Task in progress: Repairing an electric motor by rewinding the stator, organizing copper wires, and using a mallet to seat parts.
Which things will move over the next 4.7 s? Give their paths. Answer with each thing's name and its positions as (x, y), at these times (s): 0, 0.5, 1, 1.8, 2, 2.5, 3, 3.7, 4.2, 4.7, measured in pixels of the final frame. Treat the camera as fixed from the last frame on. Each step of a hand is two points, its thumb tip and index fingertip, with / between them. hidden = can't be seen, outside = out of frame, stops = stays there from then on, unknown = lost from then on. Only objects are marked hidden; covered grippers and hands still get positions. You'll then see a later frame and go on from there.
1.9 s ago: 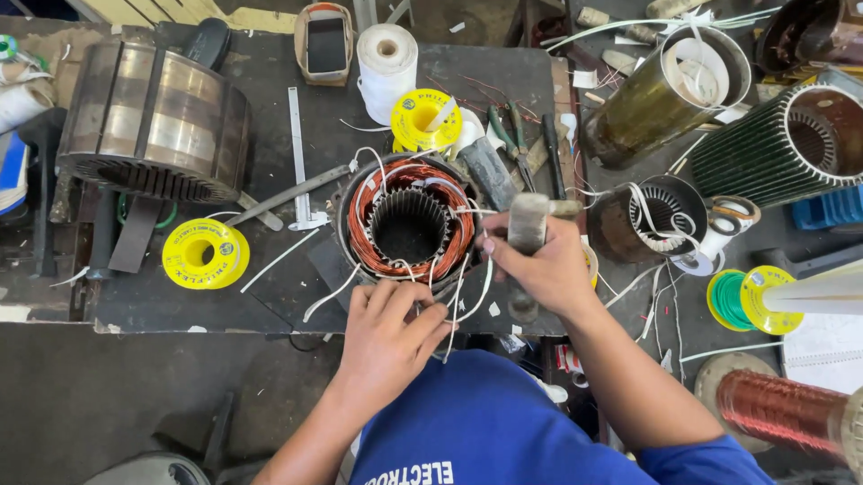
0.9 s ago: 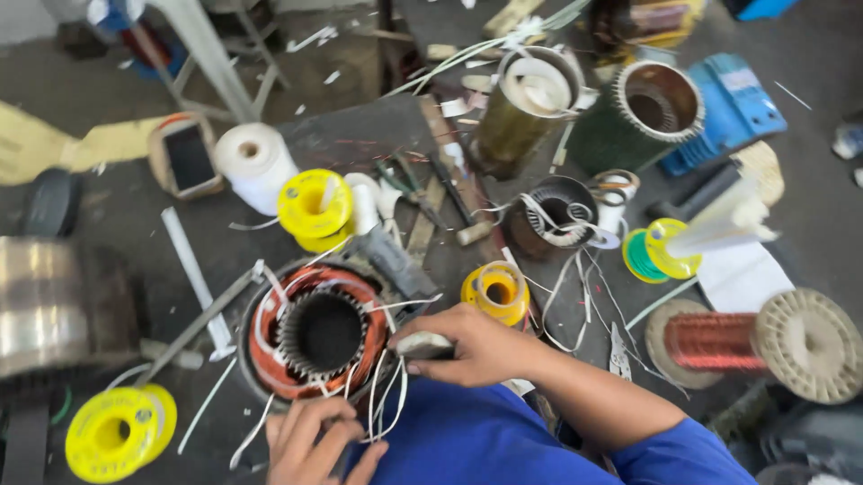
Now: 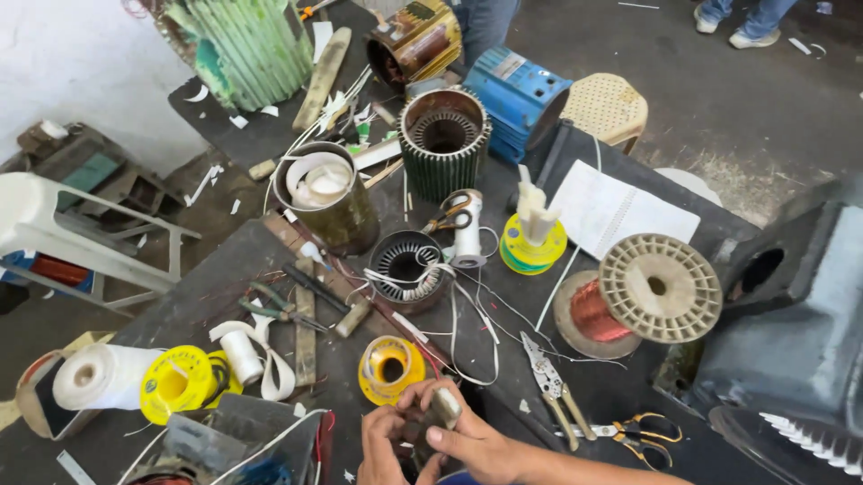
flat gray tamping stick: (440, 411) (494, 454) outside outside outside outside outside (796, 34) outside outside
left hand: (444, 448)/(409, 431) outside/(495, 476) outside outside outside outside (819, 310)/(810, 317) (724, 147)/(719, 152) (702, 95)/(708, 104) (664, 105)/(663, 113)
right hand: (431, 431)/(424, 412) outside/(543, 440) outside outside outside outside outside (807, 43)/(804, 44) outside outside

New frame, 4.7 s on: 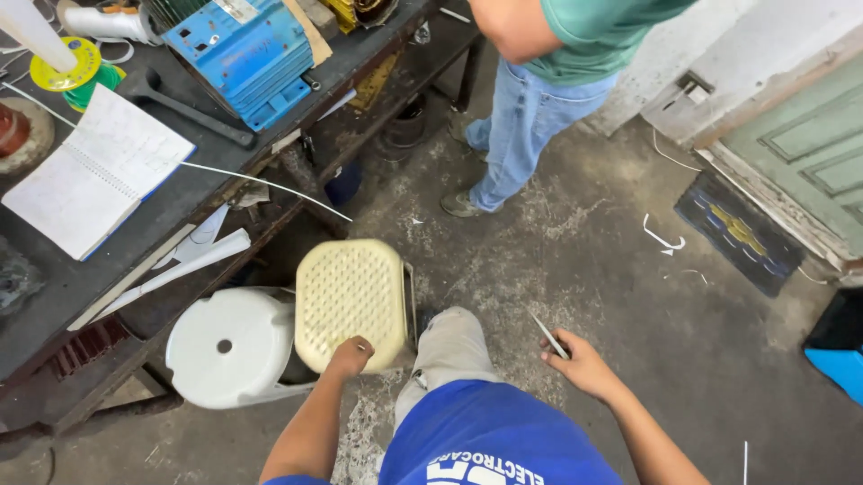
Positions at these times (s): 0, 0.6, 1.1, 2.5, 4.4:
flat gray tamping stick: (552, 339) (462, 192) (446, 98) outside (434, 28)
gold motor housing with copper windings: (359, 11) (359, 11) (359, 11) outside (376, 10)
left hand: (372, 347)/(371, 350) (329, 305)/(335, 307) (360, 195)/(362, 197) outside outside
right hand: (543, 355)/(543, 350) (447, 196)/(455, 200) (431, 101)/(439, 108) outside outside

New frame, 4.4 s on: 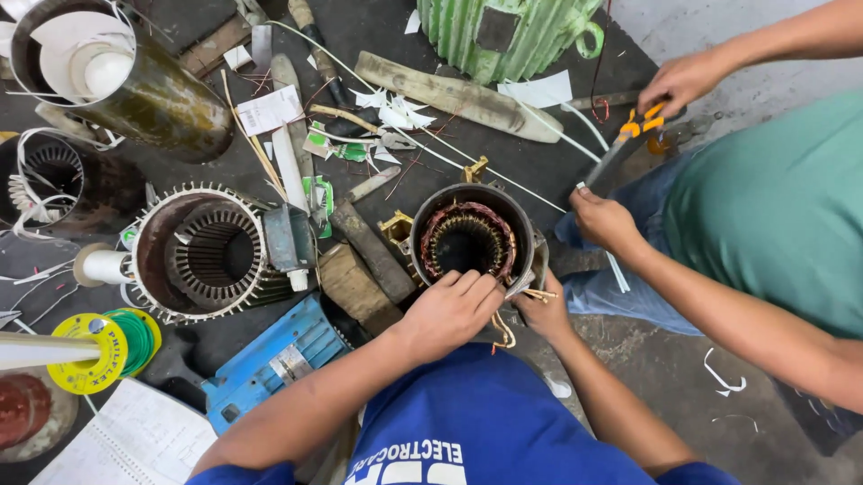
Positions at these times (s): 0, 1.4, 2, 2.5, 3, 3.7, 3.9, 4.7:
flat gray tamping stick: (541, 267) (517, 241) (531, 244) (534, 244) (520, 217) (526, 218) (530, 242) (544, 273)
gold motor housing with copper windings: (471, 242) (442, 210) (460, 213) (464, 216) (446, 200) (454, 198) (456, 213) (480, 263)
left hand: (496, 301)/(494, 290) (375, 180)/(387, 175) (388, 184)/(396, 178) (388, 186)/(396, 179) (376, 161)/(384, 152) (384, 167)/(393, 147) (387, 184)/(400, 171) (428, 242)/(458, 207)
right hand: (571, 210)/(567, 203) (469, 270)/(506, 225) (475, 272)/(510, 240) (485, 275)/(519, 234) (475, 244)/(505, 219) (476, 246)/(510, 210) (483, 272)/(518, 222) (509, 290)/(528, 248)

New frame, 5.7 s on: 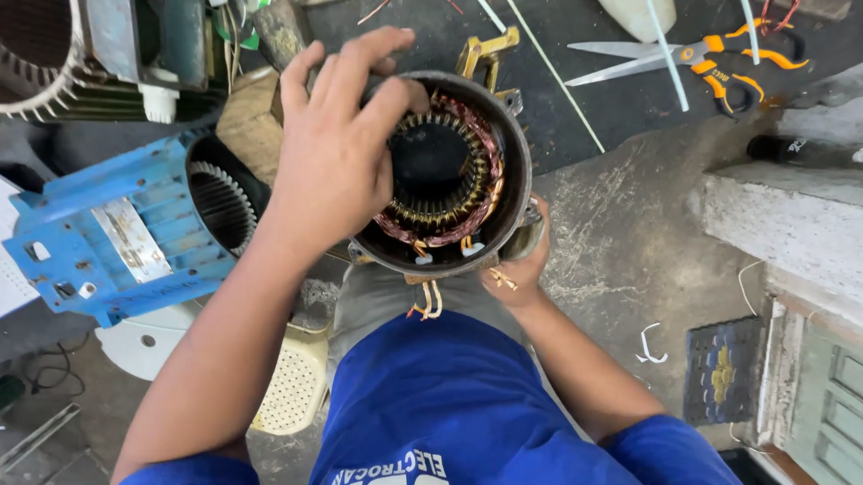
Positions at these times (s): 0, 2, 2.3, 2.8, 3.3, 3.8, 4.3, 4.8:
flat gray tamping stick: (523, 236) (559, 145) (524, 128) (501, 107) (480, 81) (476, 92) (514, 108) (435, 303)
gold motor housing with copper windings: (438, 172) (417, 193) (413, 190) (423, 180) (422, 166) (428, 166) (431, 192) (390, 314)
left hand: (356, 143)/(406, 104) (332, 179)/(313, 165) (322, 194)/(320, 152) (343, 182)/(341, 134) (334, 168)/(342, 89) (357, 158)/(347, 86) (342, 190)/(360, 130) (309, 286)/(314, 249)
right hand: (470, 254)/(519, 196) (528, 130)/(534, 128) (498, 141)/(512, 104) (477, 159)/(506, 91) (476, 147)/(493, 87) (479, 157)/(499, 85) (508, 156)/(516, 92) (466, 306)/(443, 276)

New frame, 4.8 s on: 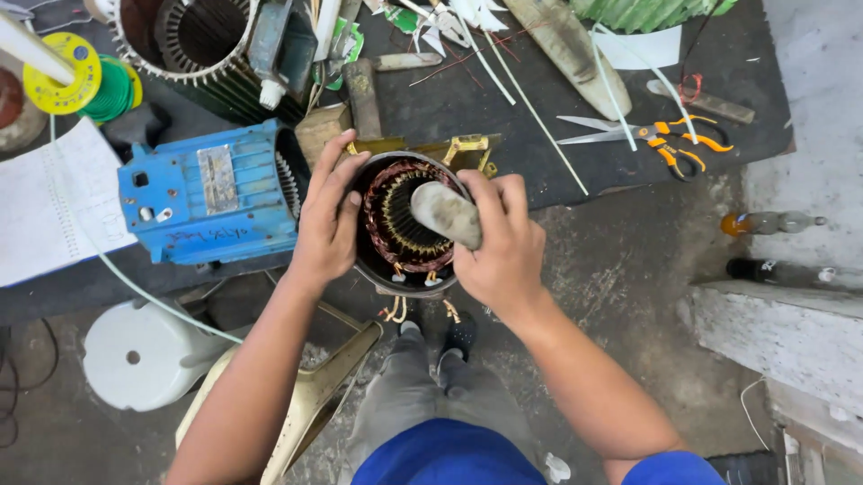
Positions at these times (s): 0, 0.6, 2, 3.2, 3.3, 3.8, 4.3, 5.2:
flat gray tamping stick: (448, 214) (439, 232) (536, 123) (544, 120) stops
gold motor housing with copper windings: (411, 220) (396, 237) (455, 172) stops
left hand: (354, 188)/(368, 152) (342, 205)/(352, 171) (394, 153)/(418, 107) (374, 135)/(371, 104) (374, 135)/(372, 105) (373, 135)/(377, 107) (372, 137)/(389, 122) (372, 135)/(393, 133)
right hand: (471, 231)/(459, 178) (464, 246)/(443, 200) (513, 159)/(516, 117) (512, 155)/(523, 138) (512, 154)/(524, 137) (513, 157)/(519, 136) (511, 156)/(522, 138) (509, 157)/(524, 145)

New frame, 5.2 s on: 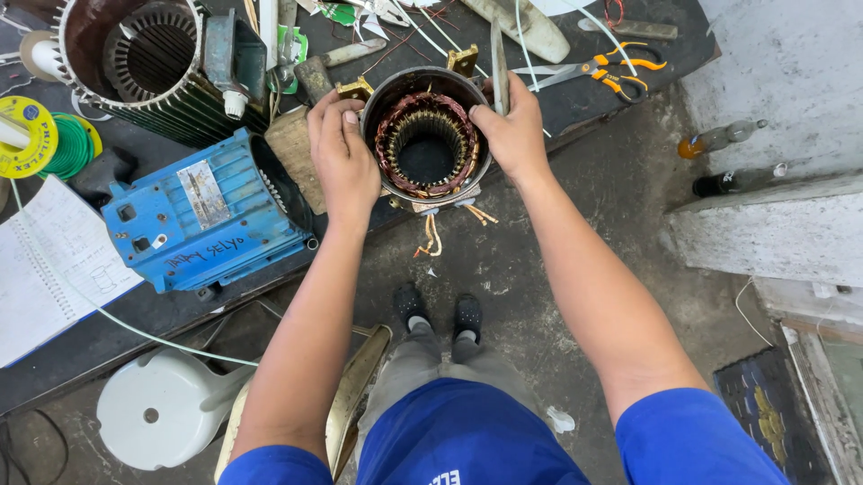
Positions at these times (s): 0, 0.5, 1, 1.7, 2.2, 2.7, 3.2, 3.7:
flat gray tamping stick: (499, 70) (499, 70) (500, 69) (502, 71) (511, 145) (491, 85) hidden hidden
gold motor housing with copper windings: (426, 137) (426, 137) (427, 138) (428, 139) (429, 140) (415, 118) (445, 152) (428, 129)
left hand: (344, 115)/(362, 110) (343, 113)/(362, 110) (343, 113)/(362, 110) (346, 126)/(356, 111) (410, 208)/(357, 134) (388, 165)/(360, 116) (386, 96)/(379, 150) (378, 123)/(369, 146)
right hand: (473, 110)/(484, 96) (474, 109)/(483, 95) (474, 109)/(483, 96) (470, 113)/(481, 93) (477, 200)/(489, 114) (483, 133)/(472, 94) (465, 74)/(463, 115) (465, 80)/(473, 105)

